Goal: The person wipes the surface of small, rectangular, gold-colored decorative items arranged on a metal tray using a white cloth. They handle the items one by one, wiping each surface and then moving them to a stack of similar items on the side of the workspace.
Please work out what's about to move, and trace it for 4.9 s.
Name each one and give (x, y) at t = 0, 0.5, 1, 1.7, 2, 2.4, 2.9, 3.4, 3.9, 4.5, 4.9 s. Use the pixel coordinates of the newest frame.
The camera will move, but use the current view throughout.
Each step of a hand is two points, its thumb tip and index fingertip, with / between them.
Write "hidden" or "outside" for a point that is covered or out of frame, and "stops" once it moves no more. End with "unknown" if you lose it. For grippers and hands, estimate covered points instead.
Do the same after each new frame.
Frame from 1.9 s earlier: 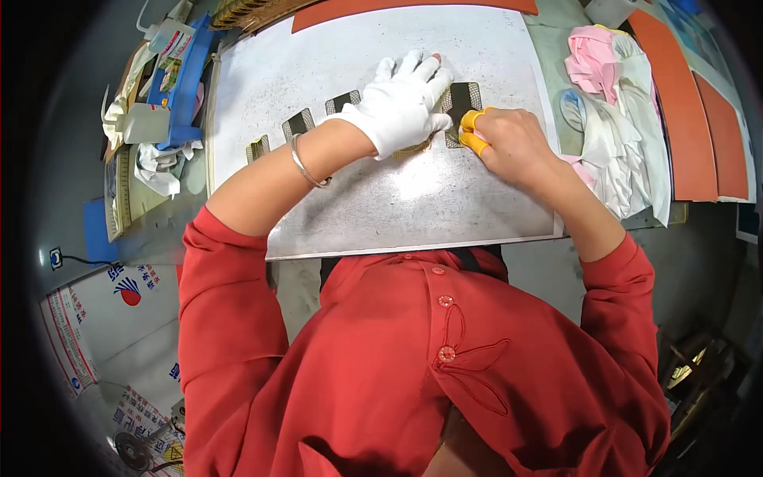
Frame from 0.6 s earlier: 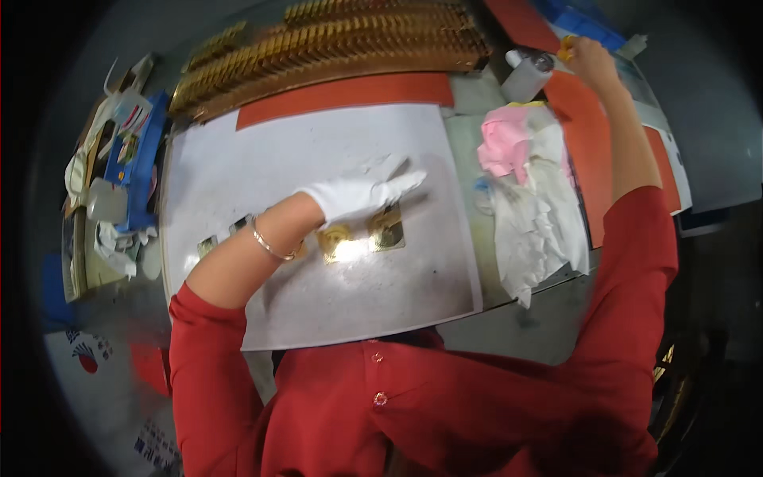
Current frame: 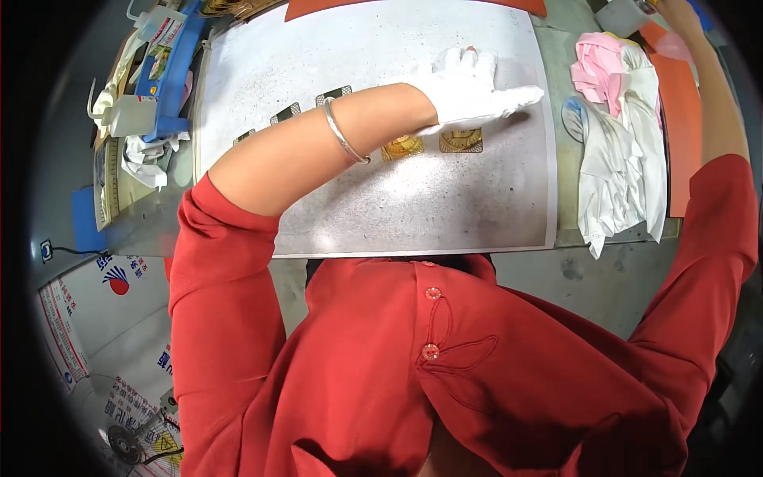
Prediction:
small pink cloth: (671, 48) (537, 229) (528, 230) (557, 210) (558, 218) (685, 194) (677, 173) (684, 178) (692, 162) stops
round pad wrapped in white cloth: (590, 149) (590, 149) (590, 149) (590, 149) (590, 149) (590, 149) (590, 149) (590, 149) (583, 137) (392, 208) (342, 192)
left hand: (534, 108)/(488, 58) (446, 111)/(451, 65) (448, 114)/(449, 66) (522, 91)/(503, 61) (564, 88)/(528, 68) (585, 81)/(539, 66) (576, 90)/(529, 69) (566, 95)/(519, 53) (452, 231)/(452, 168) (427, 215)/(430, 147) (385, 203)/(399, 179)
right hand: outside (495, 168)/(504, 155) (475, 149)/(482, 147) (549, 154)/(547, 146) (556, 171)/(556, 160) (717, 144)/(722, 140) (689, 129)/(691, 121) (694, 131)/(696, 120) (586, 134)/(590, 108) (424, 199)/(430, 166) (419, 214)/(427, 163)

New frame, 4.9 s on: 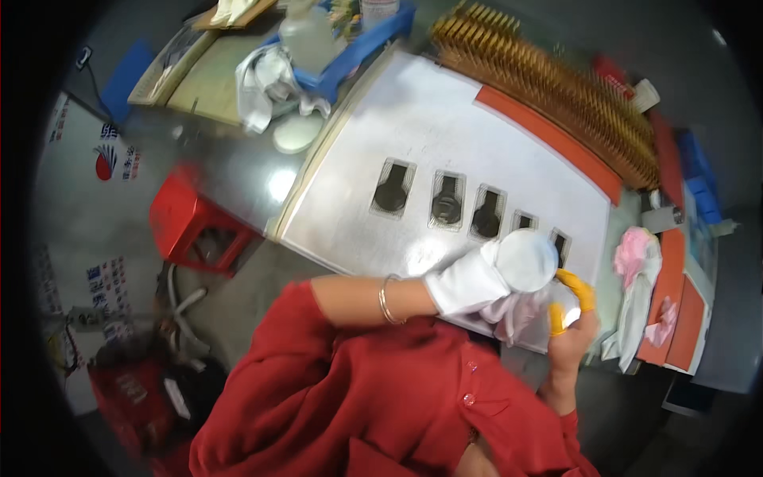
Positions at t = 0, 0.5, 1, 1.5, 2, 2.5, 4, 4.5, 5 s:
round pad wrapped in white cloth: (522, 274) (500, 253) (437, 222) (342, 143) (377, 7) (356, 4) (632, 366) (609, 360) (610, 356)
long white rag: (637, 301) (637, 301) (637, 301) (637, 301) (637, 301) (637, 301) (652, 313) (638, 291) (639, 297)
left hand: (526, 292)/(535, 281) (500, 278)/(510, 258) (416, 204)/(404, 133) (305, 90)/(353, 106) (331, 58)/(286, 34) (336, 52)/(308, 35) (636, 298)/(654, 288) (635, 293)/(634, 290) (600, 250)/(617, 213)
right hand: (533, 307)/(552, 278) (492, 252)/(486, 200) (391, 178)/(384, 194) (326, 132)/(326, 107) outside outside (646, 342)/(648, 340) (617, 335)/(619, 337) (611, 330)/(615, 323)

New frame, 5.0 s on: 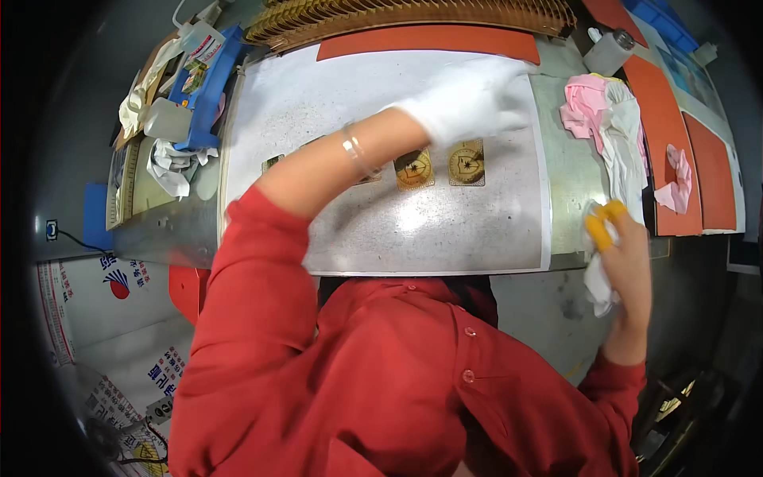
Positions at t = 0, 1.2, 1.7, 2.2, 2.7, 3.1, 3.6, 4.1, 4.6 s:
round pad wrapped in white cloth: (598, 256) (494, 216) (494, 245) (452, 168) (457, 210) (462, 242) (416, 165) (407, 194) (414, 238)
left hand: (522, 124)/(526, 70) (462, 188)/(459, 118) (446, 199)/(449, 119) (410, 186)/(392, 122) (414, 190)/(402, 126) (411, 205)/(403, 123) (366, 180)/(344, 120) (369, 179)/(356, 121) (357, 198)/(352, 122)
right hand: (593, 220)/(599, 208) (467, 165)/(487, 167) (475, 207)/(492, 203) (415, 127)/(432, 123) (423, 167)/(443, 162) (431, 199)/(450, 195) (375, 123)/(386, 118) (376, 156)/(390, 153) (384, 199)/(396, 192)

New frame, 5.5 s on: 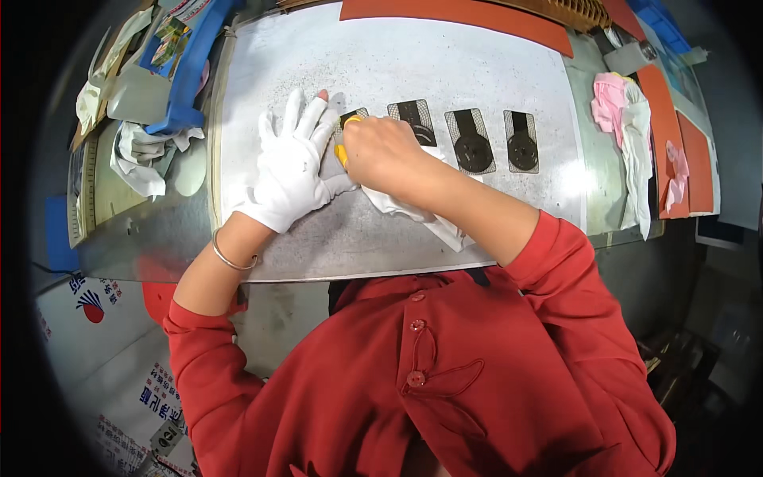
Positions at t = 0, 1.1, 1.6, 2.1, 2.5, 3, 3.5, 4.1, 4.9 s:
gold rectangular plate: (291, 164) (291, 164) (291, 164) (298, 170) (296, 180) hidden hidden hidden hidden
gold rectangular plate: (354, 120) (354, 120) (354, 120) (354, 120) (354, 120) (354, 120) (354, 120) (366, 148) hidden
round pad wrapped in white cloth: (393, 200) (351, 167) (347, 239) (468, 248) (572, 233) (580, 229) (581, 230) (582, 217) (580, 229)
left hand: (346, 178)/(334, 109) (298, 194)/(266, 132) (294, 217)/(278, 131) (295, 196)/(285, 124) (307, 207)/(289, 136) outside outside (365, 175)/(349, 103) outside
right hand: (351, 152)/(361, 148) (294, 134)/(306, 124) (304, 197)/(312, 194) (440, 229)/(451, 215) (582, 178)/(578, 178) (603, 186)/(602, 185) (605, 193)/(602, 184) (611, 172)/(608, 166) (606, 188)/(601, 184)

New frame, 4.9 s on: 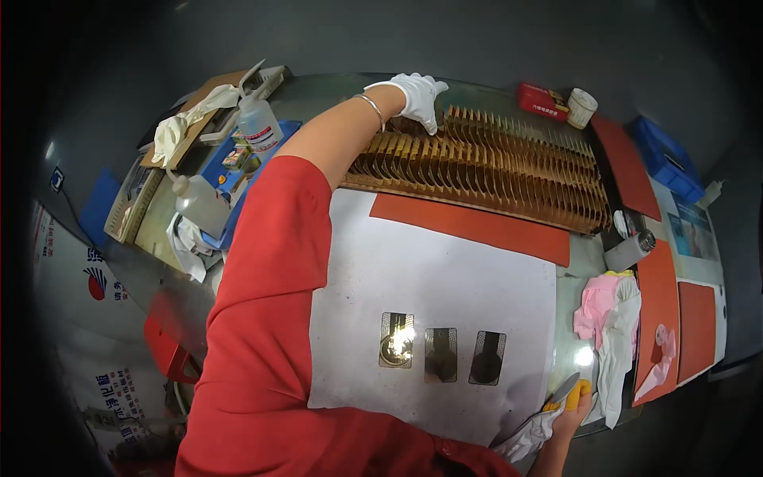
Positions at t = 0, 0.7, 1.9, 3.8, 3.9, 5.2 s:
gold rectangular plate: (396, 340) (396, 340) (392, 106) hidden hidden hidden
gold rectangular plate: (440, 355) (440, 355) (440, 355) (384, 114) (389, 113) hidden
left hand: (429, 130)/(442, 84) (433, 204)/(429, 155) (389, 125)/(392, 68) (389, 154)/(389, 92) (388, 139)/(391, 81) (472, 371)/(499, 313)

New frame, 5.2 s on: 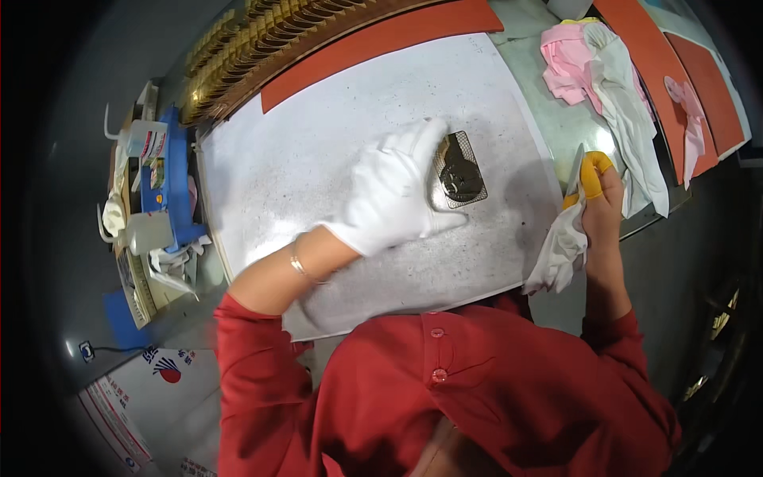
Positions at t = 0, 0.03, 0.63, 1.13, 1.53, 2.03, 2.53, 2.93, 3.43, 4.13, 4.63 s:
gold rectangular plate: (459, 169) (461, 170) (461, 180) (237, 17) hidden hidden hidden hidden hidden hidden hidden
gold rectangular plate: hidden hidden hidden hidden hidden hidden hidden (244, 22) (243, 19) (203, 72) (474, 187)
round pad wrapped in white cloth: (564, 229) (565, 229) (565, 237) (589, 229) (591, 232) (590, 230) (593, 233) (595, 233) (598, 242) (576, 232) (564, 220)
left hand: (446, 196)/(430, 110) (455, 201)/(442, 119) (459, 203)/(442, 141) (236, 33)/outside (262, 23)/outside (227, 59)/(221, 16) (240, 48)/(233, 5) (253, 41)/outside (255, 33)/(246, 1) (222, 90)/(200, 44) (446, 205)/(447, 145)
right hand: (584, 165)/(578, 160) (584, 164)/(578, 160) (584, 167)/(580, 160) (607, 171)/(603, 165) (608, 173)/(604, 169) (607, 171)/(603, 167) (611, 172)/(608, 165) (612, 176)/(608, 166) (615, 183)/(612, 171) (597, 170)/(592, 163) (581, 152)/(576, 156)

